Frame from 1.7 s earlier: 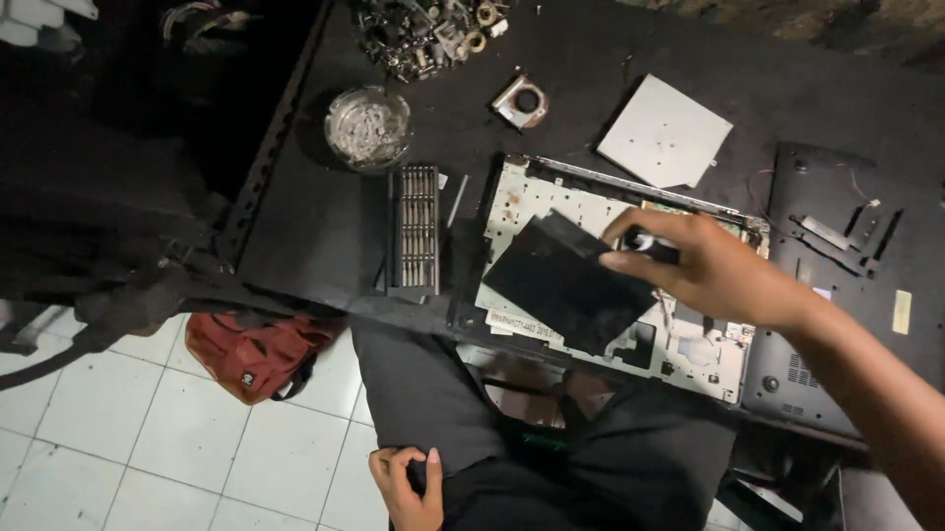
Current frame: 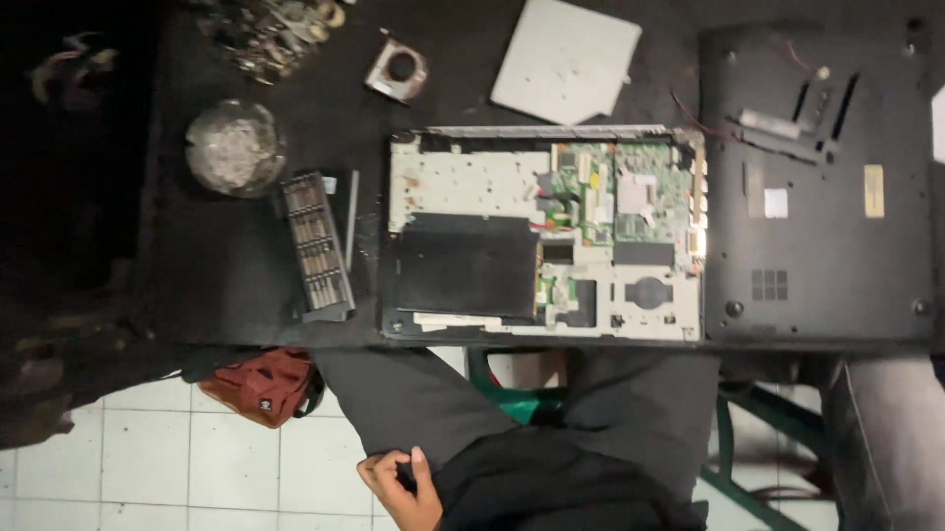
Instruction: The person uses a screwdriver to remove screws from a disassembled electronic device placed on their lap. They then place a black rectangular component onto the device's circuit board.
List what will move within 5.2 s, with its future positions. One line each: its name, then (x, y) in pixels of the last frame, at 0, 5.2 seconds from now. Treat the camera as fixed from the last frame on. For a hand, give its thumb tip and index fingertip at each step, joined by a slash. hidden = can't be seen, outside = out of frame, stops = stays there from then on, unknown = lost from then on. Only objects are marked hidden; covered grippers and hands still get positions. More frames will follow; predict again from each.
left hand: (413, 451)/(409, 463) (459, 378)/(468, 386)

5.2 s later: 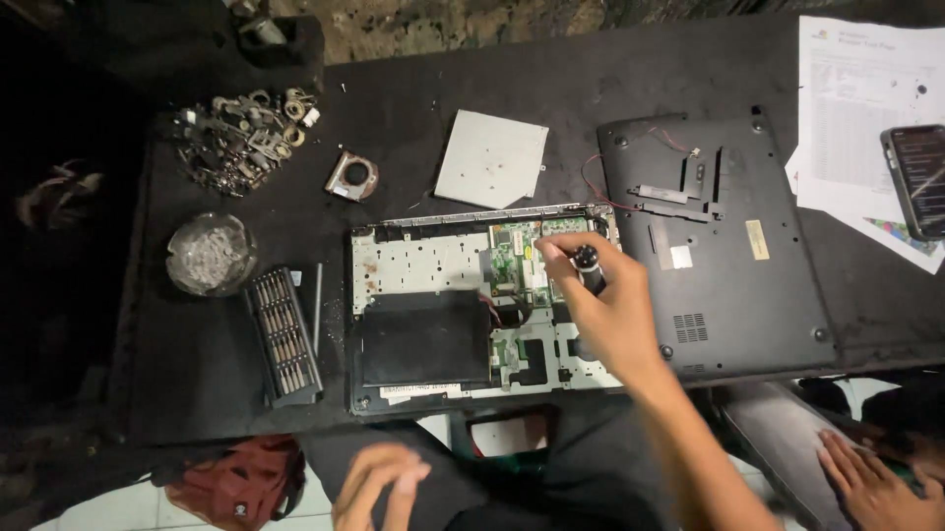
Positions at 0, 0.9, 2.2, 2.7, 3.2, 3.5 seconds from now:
left hand: (426, 456)/(436, 462) (499, 286)/(499, 287) (491, 294)/(498, 288) stops
right hand: (545, 253)/(534, 253) (549, 299)/(538, 281) (547, 303)/(528, 283) stops

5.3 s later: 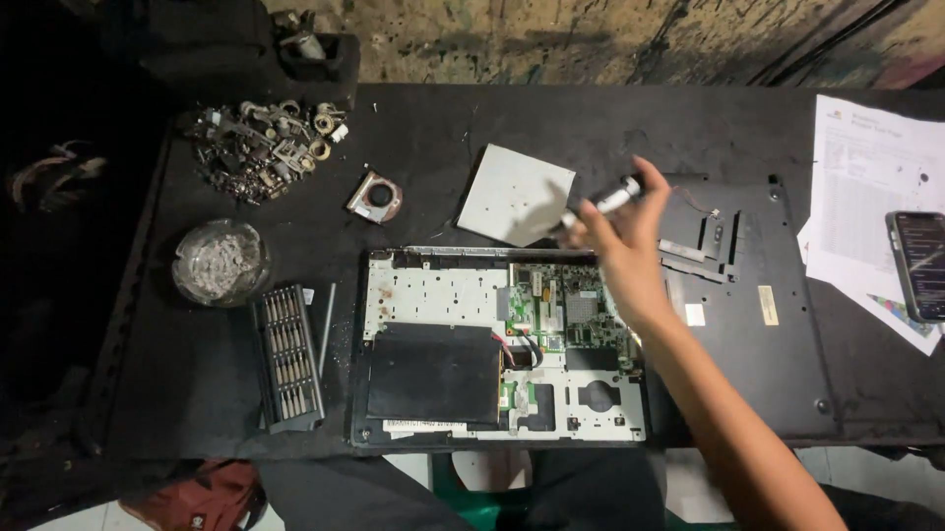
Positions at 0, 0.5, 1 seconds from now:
black and silver screwdriver: (602, 204) (573, 194) (637, 263)
right hand: (589, 210)/(630, 163) (562, 200)/(606, 155) (611, 268)/(681, 216)

